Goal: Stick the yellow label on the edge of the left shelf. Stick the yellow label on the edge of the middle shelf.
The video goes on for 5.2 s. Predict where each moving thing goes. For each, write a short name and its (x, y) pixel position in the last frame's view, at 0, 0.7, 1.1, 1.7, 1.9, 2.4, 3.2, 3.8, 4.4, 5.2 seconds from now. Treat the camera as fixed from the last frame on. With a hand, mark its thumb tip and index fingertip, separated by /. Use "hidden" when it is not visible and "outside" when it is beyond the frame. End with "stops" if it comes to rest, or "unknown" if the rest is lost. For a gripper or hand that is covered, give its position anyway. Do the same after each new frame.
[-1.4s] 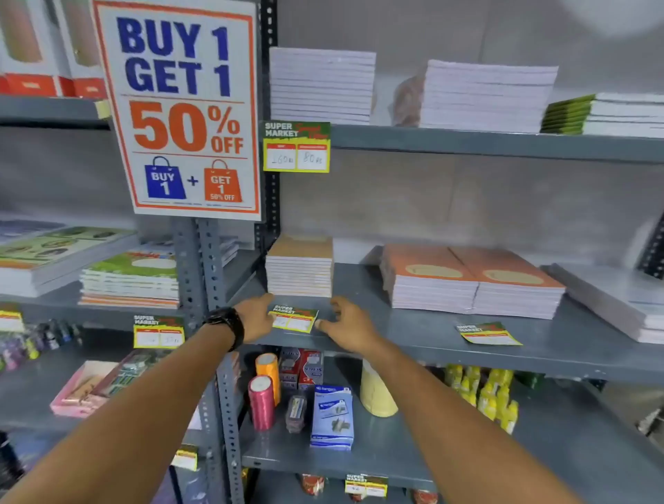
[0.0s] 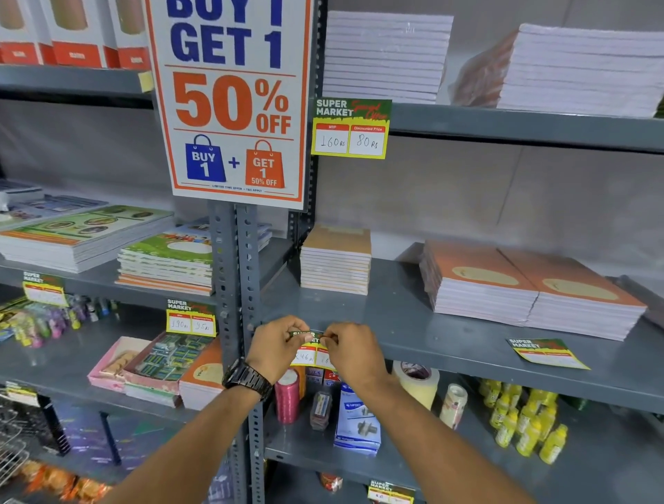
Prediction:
yellow supermarket price label: (548, 352) (548, 352) (548, 352) (548, 352) (527, 352) (543, 350) (556, 394) (553, 392) (544, 395) (555, 397)
left hand: (310, 337)/(307, 334) (299, 330)/(300, 331) (292, 335)/(298, 333) (359, 327)/(366, 313) (464, 334)/(451, 318) (546, 347)/(536, 334) (558, 391)/(557, 382) (556, 386)/(547, 370) (522, 394)/(526, 378) (550, 380)/(538, 348)
right hand: (326, 335)/(326, 339) (311, 335)/(326, 317) (329, 337)/(326, 322) (486, 340)/(482, 331) (554, 345)/(548, 330) (570, 350)/(568, 337) (578, 397)/(581, 393) (581, 395)/(591, 394) (557, 390)/(570, 373) (629, 396)/(624, 377)

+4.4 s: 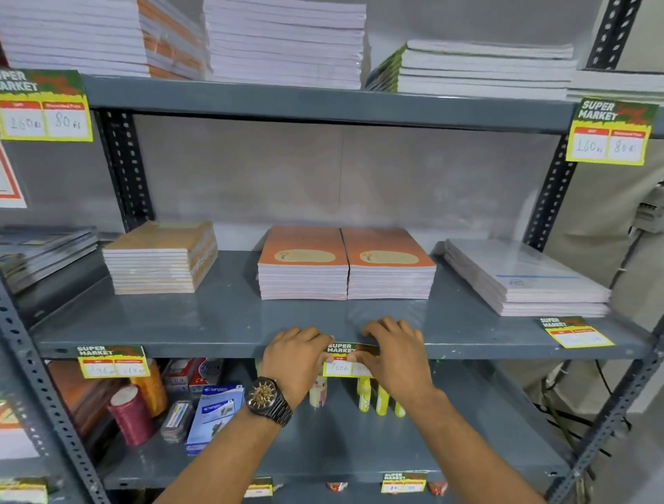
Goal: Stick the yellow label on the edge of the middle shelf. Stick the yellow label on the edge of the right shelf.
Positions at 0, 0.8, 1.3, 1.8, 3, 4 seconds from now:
yellow supermarket price label: (576, 333) (576, 333) (576, 333) (580, 333) (592, 362) (598, 363)
left hand: (325, 365)/(328, 348) (334, 347)/(330, 319) (518, 337)/(504, 324) (571, 327)/(552, 313) (578, 348)/(573, 350) (583, 346)/(563, 338)
right hand: (350, 355)/(364, 337) (396, 349)/(395, 333) (598, 321)/(600, 315) (584, 332)/(590, 310) (597, 352)/(602, 350) (603, 351)/(604, 344)

